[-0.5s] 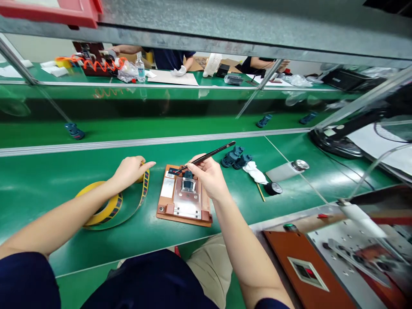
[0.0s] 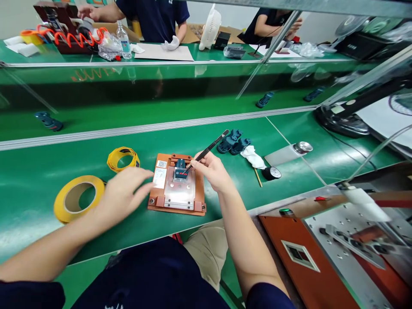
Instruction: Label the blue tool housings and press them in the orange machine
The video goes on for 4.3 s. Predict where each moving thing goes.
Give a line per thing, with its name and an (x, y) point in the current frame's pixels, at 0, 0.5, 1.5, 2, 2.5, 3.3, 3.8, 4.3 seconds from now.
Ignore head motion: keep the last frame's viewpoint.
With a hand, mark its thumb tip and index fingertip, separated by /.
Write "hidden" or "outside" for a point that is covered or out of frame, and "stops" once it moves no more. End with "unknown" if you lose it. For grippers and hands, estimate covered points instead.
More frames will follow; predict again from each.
black tweezers: (206, 152) (206, 153) (204, 151) (222, 169) (226, 178) (226, 178) (226, 178) hidden
blue tool housing: (181, 168) (181, 168) (181, 168) (181, 168) (181, 168) (179, 172) (184, 170) (207, 176)
clear hinged jig cover: (180, 188) (180, 188) (180, 188) (184, 226) (179, 234) (178, 234) (174, 232) (174, 232)
small blue brand label: (181, 173) (181, 175) (181, 173) (179, 177) (179, 177) (176, 177) (184, 181) (208, 192)
left hand: (155, 184)/(154, 174) (177, 212)/(182, 196) (188, 213)/(187, 182) (181, 230)/(188, 230) (183, 230)/(192, 223) (182, 230)/(192, 229) (177, 164)/(178, 151) (211, 165)/(211, 155)
right hand: (191, 162)/(195, 160) (190, 163)/(194, 161) (190, 159)/(194, 158) (222, 179)/(221, 172) (194, 186)/(183, 179) (180, 180)/(181, 170) (181, 187)/(189, 171) (214, 177)/(210, 184)

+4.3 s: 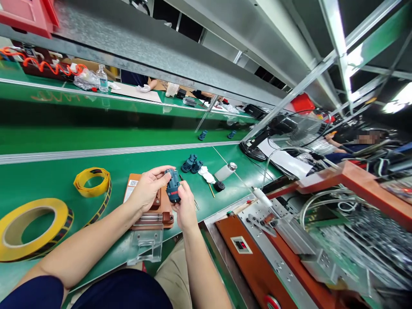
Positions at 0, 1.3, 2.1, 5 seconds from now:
blue tool housing: (173, 185) (173, 183) (184, 189) hidden
left hand: (175, 173)/(175, 168) (169, 167)/(173, 166) (191, 199)/(190, 188) (232, 279)/(241, 257)
right hand: (178, 184)/(176, 191) (166, 195)/(176, 177) (183, 203)/(189, 187) unknown

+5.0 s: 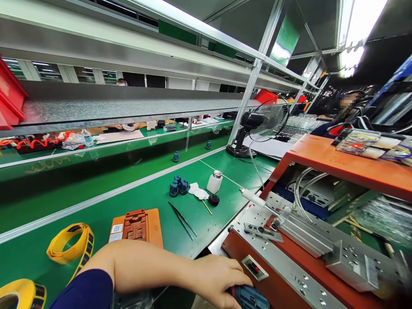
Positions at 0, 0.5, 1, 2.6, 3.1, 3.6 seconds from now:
left hand: outside/(254, 289) outside/(257, 293) (238, 303)/(255, 291) outside/(254, 293) outside/(253, 293) outside/(253, 293)

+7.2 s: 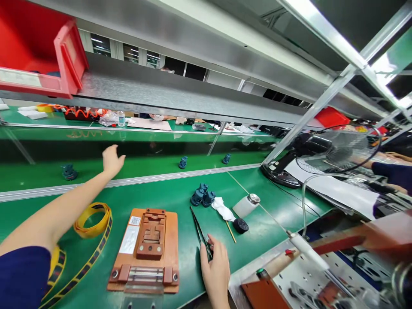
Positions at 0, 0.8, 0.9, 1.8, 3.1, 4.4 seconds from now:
black tweezers: (200, 232) (200, 232) (200, 232) (200, 232) (196, 224) (124, 212)
yellow label roll with trailing strip: (54, 268) (54, 268) (54, 268) (54, 268) (21, 276) outside
blue tool housing: (183, 162) (187, 162) (186, 162) (151, 226) stops
left hand: (124, 156)/(118, 147) (187, 156)/(184, 154) (184, 155)/(182, 155) (120, 250)/(124, 247) (113, 224)/(109, 224) (82, 238)/(84, 237)
right hand: (205, 245)/(207, 237) (211, 250)/(209, 242) (211, 249)/(209, 243) (152, 241)/(154, 207) (201, 238)/(200, 232) (105, 222)/(113, 219)

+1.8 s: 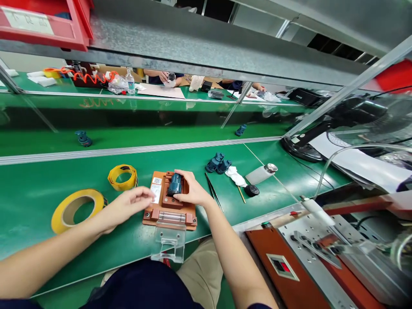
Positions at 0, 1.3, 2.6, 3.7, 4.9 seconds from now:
black tweezers: (213, 191) (212, 187) (156, 170) (199, 171) (197, 173)
small blue brand label: hidden hidden (127, 188) (175, 188) (175, 188)
left hand: (154, 198)/(156, 197) (141, 181)/(138, 182) (122, 189)/(122, 189) (173, 224)/(178, 207) (174, 223)/(178, 201)
right hand: (176, 196)/(176, 170) (216, 197)/(215, 193) (140, 177)/(144, 176) (188, 176)/(190, 176) (187, 177)/(188, 177)

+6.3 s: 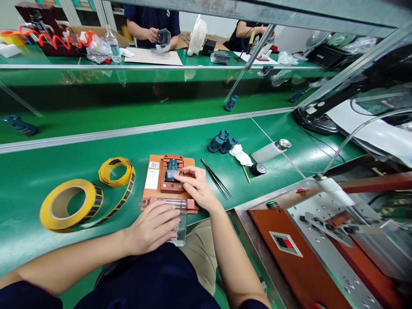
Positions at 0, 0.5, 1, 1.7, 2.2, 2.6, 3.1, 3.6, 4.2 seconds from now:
blue tool housing: (172, 170) (172, 170) (170, 172) (200, 187) (194, 188) (183, 190) (191, 186) (210, 184) (217, 198)
small blue brand label: (171, 176) (171, 176) (172, 177) (206, 195) (200, 201) hidden hidden hidden hidden
left hand: (172, 233)/(181, 224) (171, 229)/(182, 219) (171, 231)/(182, 224) (200, 179)/(199, 163) (198, 176)/(199, 164) (195, 173)/(190, 178) (197, 174)/(199, 167) (213, 196)/(204, 168) (219, 203)/(208, 174)
right hand: (185, 184)/(175, 178) (178, 180)/(170, 177) (167, 183)/(179, 175) (199, 194)/(202, 190) (208, 183)/(193, 190) (194, 191)/(180, 199) (190, 200)/(193, 184) (204, 199)/(219, 182) (204, 208)/(225, 196)

